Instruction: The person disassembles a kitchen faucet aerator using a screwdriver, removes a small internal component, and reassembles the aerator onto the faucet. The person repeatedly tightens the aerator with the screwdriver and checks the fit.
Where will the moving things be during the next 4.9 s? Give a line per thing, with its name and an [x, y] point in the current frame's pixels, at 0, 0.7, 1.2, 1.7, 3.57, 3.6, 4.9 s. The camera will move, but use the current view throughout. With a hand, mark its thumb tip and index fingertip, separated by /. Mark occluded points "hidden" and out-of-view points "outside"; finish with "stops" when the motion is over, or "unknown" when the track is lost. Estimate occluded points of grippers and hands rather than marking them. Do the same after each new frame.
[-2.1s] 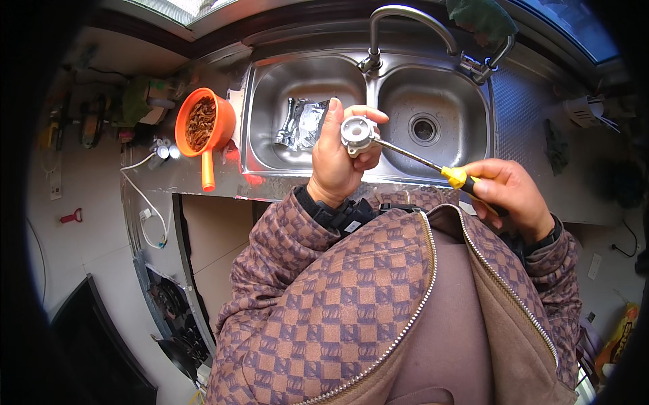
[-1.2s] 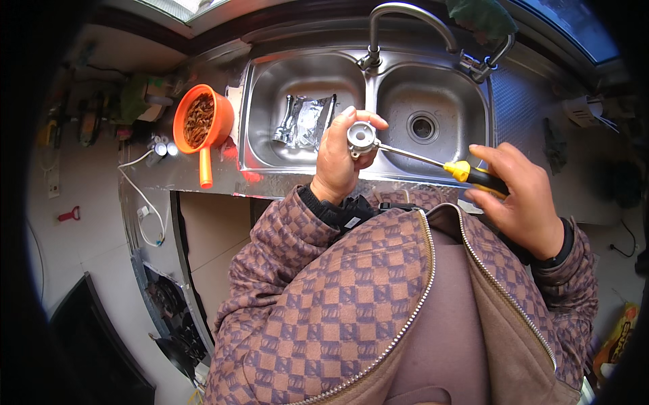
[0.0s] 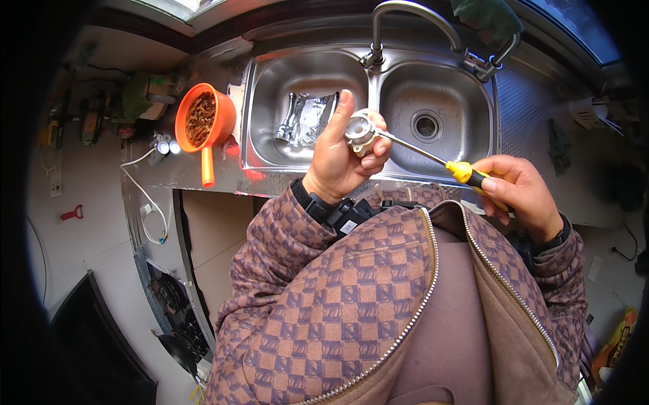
yellow and black screwdriver: [457, 170] [456, 171] [461, 179] [469, 174] [481, 163] [480, 164] [472, 166]
round metal faucet aerator fitting: [360, 132] [364, 132] [370, 143] [375, 139] [376, 134] [375, 133] [381, 134]
left hand: [342, 96]/[380, 125] [354, 96]/[384, 128] [367, 110]/[385, 136] [366, 99]/[392, 135] [352, 91]/[394, 114] [352, 90]/[393, 112] [367, 98]/[394, 115]
right hand: [483, 182]/[467, 178] [482, 179]/[465, 182] [485, 198]/[470, 187] [491, 181]/[481, 179] [501, 181]/[494, 164] [500, 181]/[491, 165] [494, 173]/[481, 172]

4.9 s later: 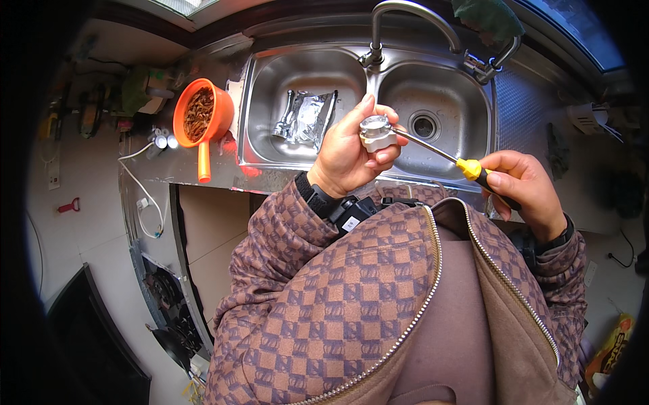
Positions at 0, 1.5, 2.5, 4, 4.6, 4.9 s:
yellow and black screwdriver: [467, 167] [518, 120] [519, 84] [477, 35] [476, 33] [467, 27]
round metal faucet aerator fitting: [376, 133] [448, 91] [448, 60] [449, 61] [451, 58] [444, 60]
left hand: [363, 96]/[390, 114] [455, 104]/[450, 83] [459, 70]/[447, 52] [430, 40]/[430, 50] [443, 48]/[437, 46] [427, 37]/[432, 39]
right hand: [489, 175]/[476, 174] [516, 142]/[518, 128] [513, 111]/[512, 98] [456, 71]/[453, 54] [451, 71]/[455, 53] [448, 67]/[452, 51]

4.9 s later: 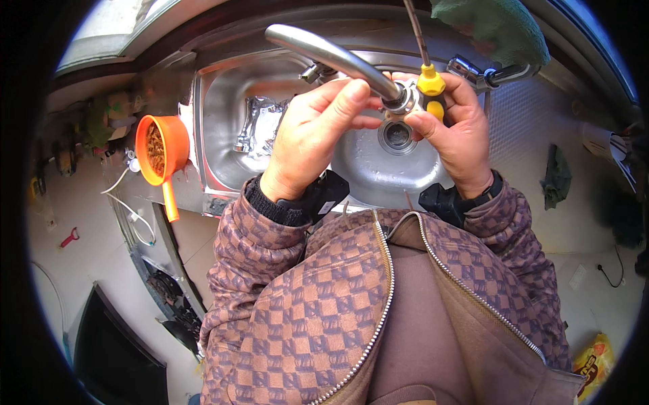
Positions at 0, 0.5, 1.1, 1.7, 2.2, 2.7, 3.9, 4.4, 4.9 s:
yellow and black screwdriver: [430, 82] [441, 78] [435, 80] [445, 92] [491, 153] [508, 164] [525, 172] stops
round metal faucet aerator fitting: [403, 101] [387, 96] [380, 95] [398, 108] [467, 159] [496, 172] hidden [516, 171] [516, 171]
left hand: [363, 85]/[381, 72] [371, 81]/[388, 64] [331, 44]/[393, 54] [381, 110]/[390, 85] [397, 95]/[408, 92] [385, 92]/[396, 81] [369, 81]/[375, 60] [372, 85]/[378, 67] [374, 86]/[377, 65]
right hand: [406, 117]/[419, 80] [410, 113]/[426, 74] [403, 110]/[423, 72] [419, 121]/[430, 90] [473, 173]/[486, 148] [499, 178]/[504, 165] [490, 141]/[491, 130] [420, 96]/[424, 91] [414, 93]/[409, 91]

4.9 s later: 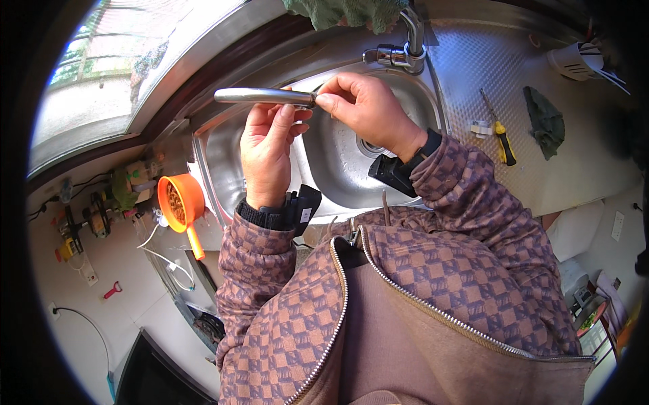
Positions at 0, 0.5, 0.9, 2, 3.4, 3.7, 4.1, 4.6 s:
left hand: [283, 109]/[285, 92] [289, 107]/[292, 95] [288, 108]/[290, 95] [287, 117]/[289, 99] [303, 111]/[314, 106] [309, 111]/[318, 109] [298, 119]/[302, 110] [304, 122]/[308, 114]
right hand: [324, 99]/[322, 99] [325, 95]/[331, 100] [325, 116]/[328, 122] [352, 78]/[349, 74] [326, 95]/[324, 85] [322, 103]/[324, 98] [318, 121]/[324, 119] [363, 75]/[356, 81]

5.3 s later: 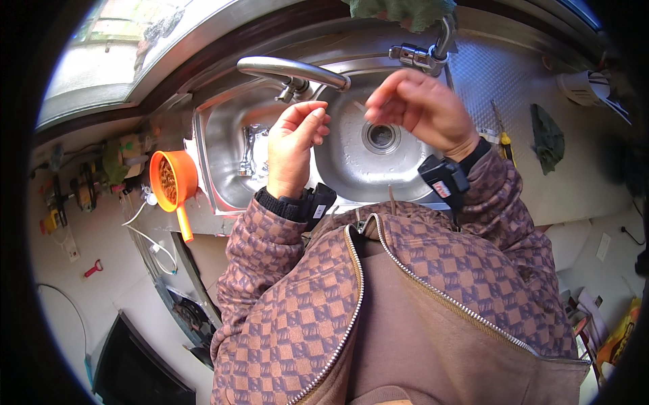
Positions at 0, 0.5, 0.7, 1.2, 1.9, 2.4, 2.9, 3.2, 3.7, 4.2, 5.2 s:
right hand: [404, 84]/[381, 90] [408, 65]/[375, 56] [364, 84]/[345, 79] [383, 112]/[364, 101] [378, 117]/[371, 102] [385, 117]/[386, 101] [406, 108]/[407, 103] [374, 71]/[375, 64] [385, 65]/[381, 67] [380, 65]/[373, 61] [382, 67]/[377, 68]

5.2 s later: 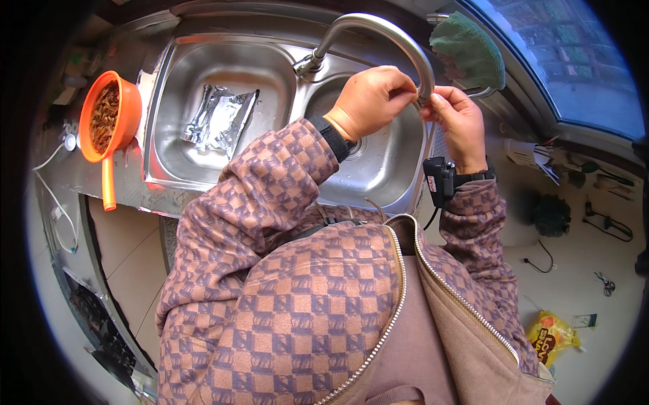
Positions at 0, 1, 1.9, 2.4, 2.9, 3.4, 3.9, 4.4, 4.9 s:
left hand: [409, 95]/[410, 88] [391, 115]/[388, 112] [391, 97]/[388, 83] [392, 98]/[389, 86] [389, 97]/[381, 88] [368, 90]/[370, 86] [388, 94]/[385, 82] [388, 97]/[386, 87] [379, 103]/[377, 86]
right hand: [435, 94]/[427, 92] [420, 96]/[412, 103] [388, 108]/[387, 122] [400, 97]/[398, 85] [409, 96]/[417, 96] [410, 96]/[395, 93] [392, 93]/[381, 97] [399, 85]/[394, 99] [402, 85]/[395, 96]

